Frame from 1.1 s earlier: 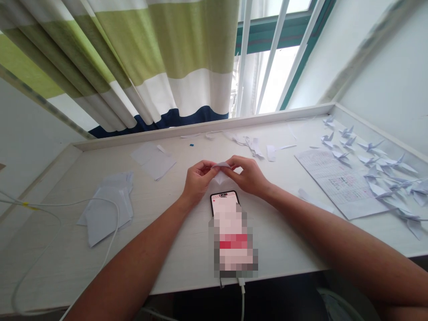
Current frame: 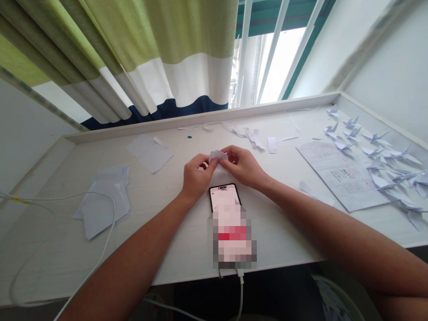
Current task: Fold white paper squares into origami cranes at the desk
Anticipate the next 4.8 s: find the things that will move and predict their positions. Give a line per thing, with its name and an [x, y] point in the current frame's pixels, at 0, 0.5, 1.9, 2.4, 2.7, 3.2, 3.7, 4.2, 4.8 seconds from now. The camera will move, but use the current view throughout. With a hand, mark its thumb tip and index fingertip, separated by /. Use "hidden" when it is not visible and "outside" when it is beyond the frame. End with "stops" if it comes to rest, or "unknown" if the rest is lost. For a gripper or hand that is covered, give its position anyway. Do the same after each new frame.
small folded white origami paper: [218, 158] [218, 161] [225, 161] [224, 159] [224, 162] stops
left hand: [218, 158]/[217, 162] [218, 159]/[217, 159] [220, 165]/[222, 164] stops
right hand: [219, 159]/[218, 158] [221, 159]/[216, 155] [228, 159]/[224, 158] [228, 157]/[224, 157] [229, 159]/[226, 158] [236, 164]/[230, 167] [235, 161]/[232, 165] [232, 162]/[233, 166] [232, 161]/[233, 165]

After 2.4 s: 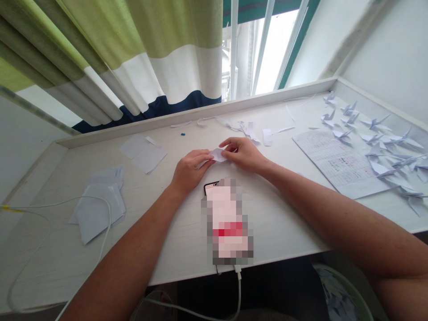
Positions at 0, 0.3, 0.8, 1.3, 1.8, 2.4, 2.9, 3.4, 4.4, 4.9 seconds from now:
left hand: [213, 161]/[215, 159] [215, 161]/[217, 161] [214, 162]/[215, 162] [213, 163]/[212, 165] [210, 162]/[208, 165] [214, 164]/[215, 162] [210, 160]/[208, 162] [212, 160]/[209, 158] [210, 158]/[208, 159] [209, 157]/[207, 163]
right hand: [222, 153]/[219, 153] [224, 154]/[221, 153] [231, 159]/[226, 162] [230, 156]/[228, 160] [227, 157]/[229, 161] [226, 157]/[229, 160] [227, 157]/[229, 160] [225, 157]/[221, 157] stops

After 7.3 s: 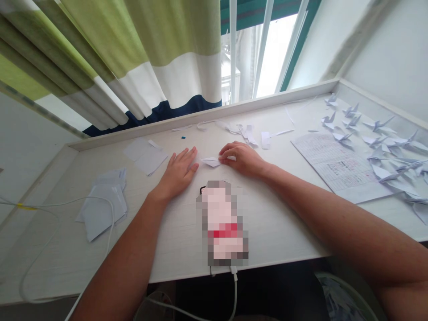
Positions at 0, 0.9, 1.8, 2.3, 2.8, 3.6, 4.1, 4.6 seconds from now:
left hand: [198, 163]/[200, 152] [201, 162]/[203, 158] [205, 161]/[201, 152] [205, 163]/[204, 160] [200, 169]/[216, 164] [203, 176]/[215, 166] [200, 175]/[212, 166] [203, 167]/[204, 165]
right hand: [220, 160]/[219, 163] [221, 160]/[217, 162] [220, 160]/[218, 162] [221, 159]/[218, 162] [220, 159]/[218, 162] [223, 171]/[208, 169] [225, 170]/[211, 170] [218, 164]/[214, 167]

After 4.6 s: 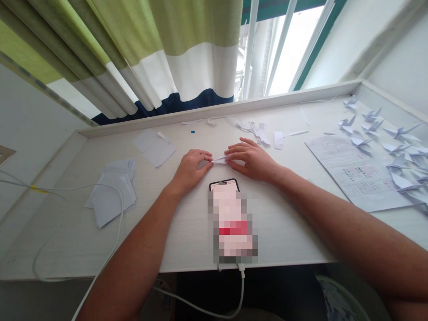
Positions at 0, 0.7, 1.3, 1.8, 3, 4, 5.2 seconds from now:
small folded white origami paper: [219, 160] [222, 158] [223, 157] [221, 169] [226, 177] [224, 178] [223, 180]
left hand: [213, 163]/[214, 162] [215, 159]/[214, 161] [220, 153]/[219, 155] [224, 157]/[223, 159] [233, 166]/[229, 166] [233, 169]/[220, 163] [232, 166]/[219, 162]
right hand: [229, 161]/[224, 164] [223, 159]/[224, 150] [221, 153]/[222, 155] [217, 155]/[219, 158] [221, 154]/[228, 162] [225, 162]/[227, 164] [224, 160]/[225, 163]

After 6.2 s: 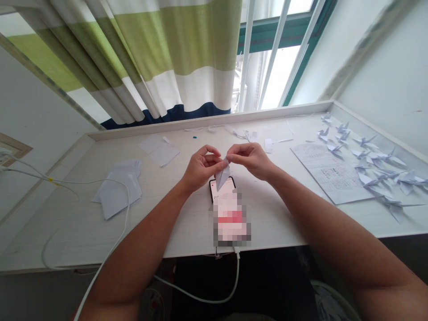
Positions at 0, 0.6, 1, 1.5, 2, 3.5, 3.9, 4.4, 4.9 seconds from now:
small folded white origami paper: [222, 175] [224, 169] [225, 157] [220, 159] [221, 160] [219, 162] [221, 162] stops
left hand: [230, 163]/[218, 157] [230, 161]/[219, 154] [232, 161]/[223, 153] [225, 160]/[222, 146] [219, 160]/[221, 160] [218, 165]/[218, 160] [218, 166]/[221, 163] [218, 166]/[222, 163] [220, 162]/[222, 159]
right hand: [226, 158]/[227, 160] [223, 154]/[226, 158] [228, 144]/[230, 151] [221, 158]/[223, 158] [227, 159]/[223, 161] [220, 164]/[220, 164] [223, 160]/[224, 160] [224, 160]/[221, 158] [225, 158]/[219, 155]

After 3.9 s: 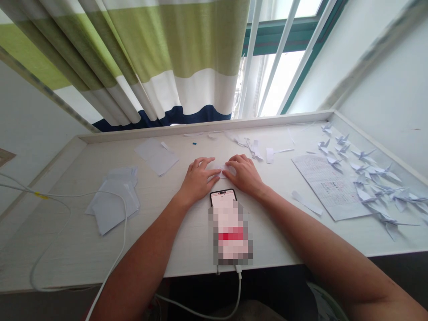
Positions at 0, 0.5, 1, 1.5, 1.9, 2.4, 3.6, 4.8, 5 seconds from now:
small folded white origami paper: [221, 171] [220, 171] [223, 173] [223, 177] stops
right hand: [223, 170]/[224, 169] [224, 169]/[222, 167] [225, 168]/[219, 164] [228, 171]/[223, 171] [228, 177]/[223, 172] [228, 178]/[223, 174] [227, 183]/[222, 176] [229, 177]/[225, 178] [227, 177]/[224, 176]

